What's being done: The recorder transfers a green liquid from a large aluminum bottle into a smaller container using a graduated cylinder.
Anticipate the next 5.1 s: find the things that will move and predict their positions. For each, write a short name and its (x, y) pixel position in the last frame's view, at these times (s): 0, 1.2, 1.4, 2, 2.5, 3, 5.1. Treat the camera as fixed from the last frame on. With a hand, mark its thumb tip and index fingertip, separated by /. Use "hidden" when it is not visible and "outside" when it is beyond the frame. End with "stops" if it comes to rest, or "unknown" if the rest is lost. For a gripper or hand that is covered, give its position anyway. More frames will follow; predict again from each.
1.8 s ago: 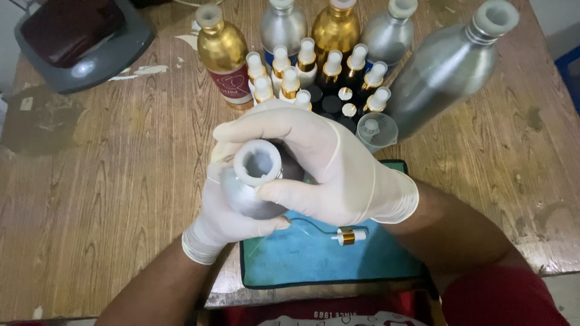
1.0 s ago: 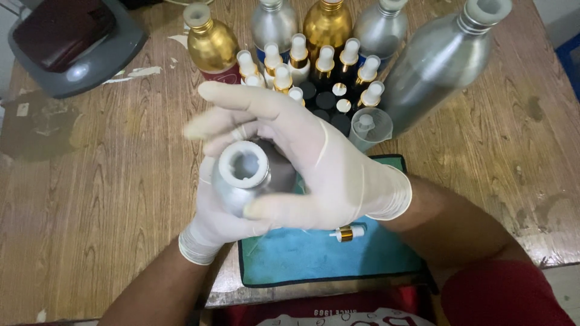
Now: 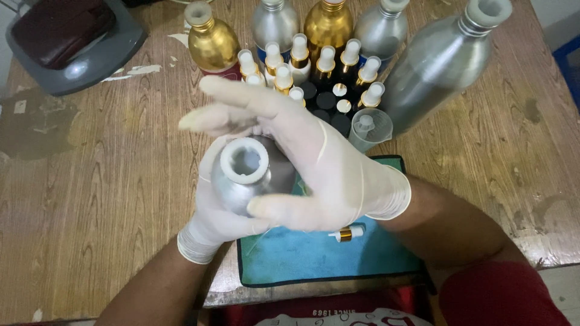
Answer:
large aluminum bottle: (249, 184) (247, 183) (247, 183) (247, 174) (208, 114) (210, 97) (212, 97)
white plastic bottle cap: (244, 161) (244, 158) (243, 156) (230, 150) (168, 60) (172, 40) (174, 37)
large aluminum bottle: (434, 72) (434, 72) (434, 72) (434, 72) (434, 72) (437, 70) (457, 176)
white plastic bottle cap: (488, 10) (488, 10) (488, 10) (488, 10) (488, 10) (490, 9) (483, 125)
left hand: (270, 222)/(254, 139) (277, 222)/(250, 136) (281, 218)/(249, 134) (269, 215)/(247, 136) (247, 143)/(175, 88) (251, 120)/(172, 79) (374, 93)/(395, 52)
right hand: (253, 208)/(225, 88) (248, 177)/(211, 134) (248, 176)/(208, 139) (306, 150)/(319, 46) (455, 82)/(570, 2) (399, 103)/(496, 24) (427, 192)/(429, 142)

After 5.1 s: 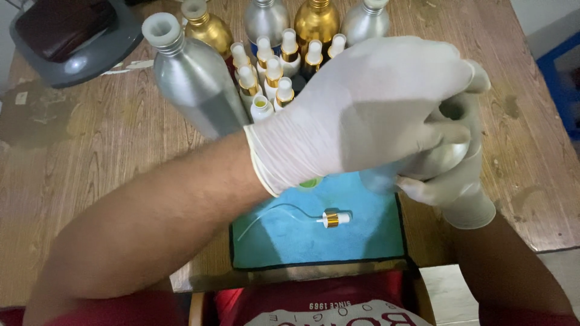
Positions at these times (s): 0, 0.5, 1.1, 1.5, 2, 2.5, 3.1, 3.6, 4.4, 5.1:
large aluminum bottle: (431, 159) (427, 161) (444, 146) (437, 167) (427, 158) (423, 155) (403, 160) (398, 160) (393, 159) (392, 160)
white plastic bottle cap: (452, 110) (444, 119) (463, 120) (456, 120) (418, 77) (275, 161) (279, 166) stops
left hand: (359, 87)/(378, 48) (476, 142)/(507, 74) (461, 140)/(516, 60) (460, 125)/(494, 84) (466, 108)/(421, 73) (284, 175)/(282, 150) (286, 180)/(281, 158) (286, 184)/(282, 161) stops
right hand: (410, 182)/(410, 133) (394, 184)/(412, 116) (397, 183)/(419, 119) (397, 188)/(428, 110) (394, 195)/(447, 112) (410, 198)/(422, 121) (397, 203)/(400, 133) (396, 203)/(402, 147) (395, 200)/(398, 134) (392, 203)/(390, 146)

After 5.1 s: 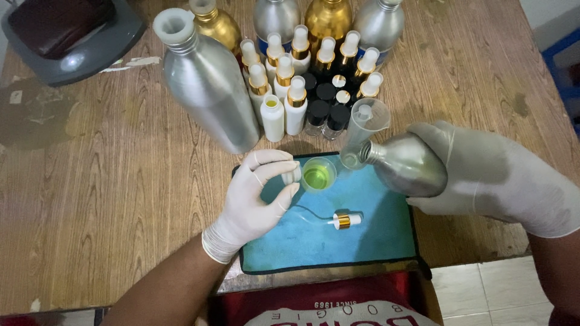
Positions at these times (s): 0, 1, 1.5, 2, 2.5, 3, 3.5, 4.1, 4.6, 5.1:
large aluminum bottle: (411, 166) (411, 166) (411, 166) (418, 164) (448, 176) (437, 195) (458, 174) (446, 191) (458, 160) (471, 185)
white plastic bottle cap: (291, 172) (291, 172) (291, 172) (295, 180) (337, 175) (396, 168) (485, 157) (492, 144) (484, 143) (489, 157)
left hand: (295, 188)/(292, 166) (294, 188)/(291, 165) (295, 187)/(292, 165) (297, 195)/(295, 166) (426, 171)/(468, 148) (483, 175)/(547, 139) (476, 180)/(558, 131) (507, 175)/(533, 94) (450, 160)/(489, 106) (467, 168)/(531, 129)
right hand: (406, 207)/(403, 149) (406, 206)/(408, 142) (404, 207)/(406, 150) (410, 211)/(410, 131) (415, 209)/(436, 119) (403, 201)/(412, 172) (397, 201)/(442, 126) (410, 205)/(413, 157) (414, 204)/(421, 164) (409, 212)/(431, 120)

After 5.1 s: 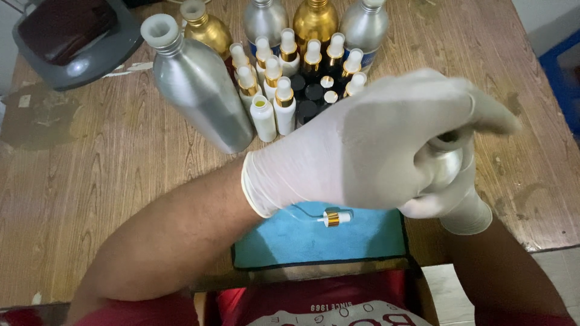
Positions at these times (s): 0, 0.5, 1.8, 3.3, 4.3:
large aluminum bottle: (440, 168) (439, 165) (426, 161) (422, 63) (406, 58)
white plastic bottle cap: (449, 138) (448, 132) (450, 138) outside (446, 3)
left hand: (429, 149)/(484, 109) (473, 168)/(497, 111) (423, 248)/(383, 223) (285, 185)/(287, 167) (296, 191)/(295, 153)
right hand: (385, 197)/(401, 107) (392, 195)/(415, 109) (390, 205)/(418, 112) (390, 88)/(453, 29) (439, 80)/(500, 34)

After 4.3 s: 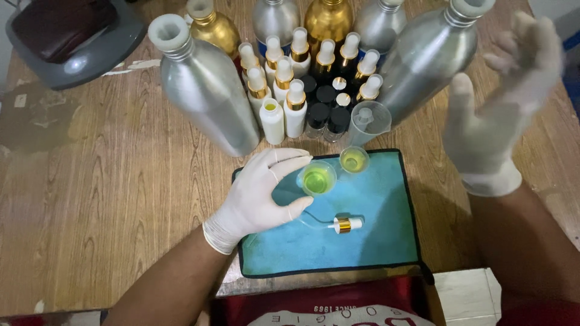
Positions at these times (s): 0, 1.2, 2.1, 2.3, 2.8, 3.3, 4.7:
small clear measuring cup: (353, 160) (353, 160) (348, 163) (344, 164) (334, 169) (326, 169) (352, 165)
right hand: (459, 86)/(529, 39) (351, 181)/(350, 155) (348, 177)/(346, 159) (347, 178)/(344, 160) (350, 179)/(339, 154) (350, 176)/(334, 155) (353, 180)/(345, 158)

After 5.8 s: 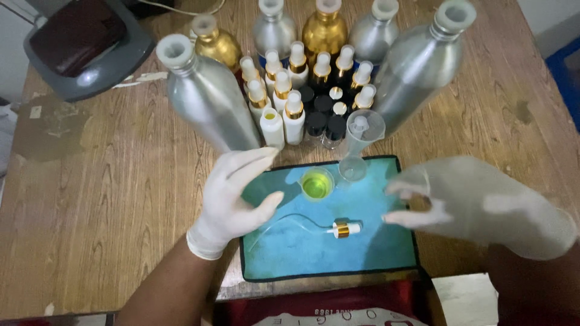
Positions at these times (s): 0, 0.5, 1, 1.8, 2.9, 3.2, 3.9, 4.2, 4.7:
large aluminum bottle: (210, 104) (210, 104) (204, 109) (244, 171) (242, 176) (239, 175) (239, 175) (239, 176) (240, 180)
white plastic bottle cap: (175, 51) (175, 51) (163, 55) (235, 142) (216, 149) (212, 146) (211, 147) (205, 148) (212, 153)
left hand: (280, 195)/(270, 157) (240, 138)/(135, 95) (238, 141)/(189, 103) (252, 216)/(252, 137) (209, 170)/(237, 133) (207, 165)/(236, 132) (209, 164)/(239, 130) (210, 166)/(238, 135) (214, 168)/(233, 147)
right hand: (388, 217)/(392, 192) (371, 244)/(368, 197) (332, 211)/(342, 176) (268, 211)/(259, 107) (258, 218)/(235, 122) (256, 215)/(235, 125) (255, 212)/(244, 118) (255, 213)/(246, 117) (256, 218)/(239, 118)

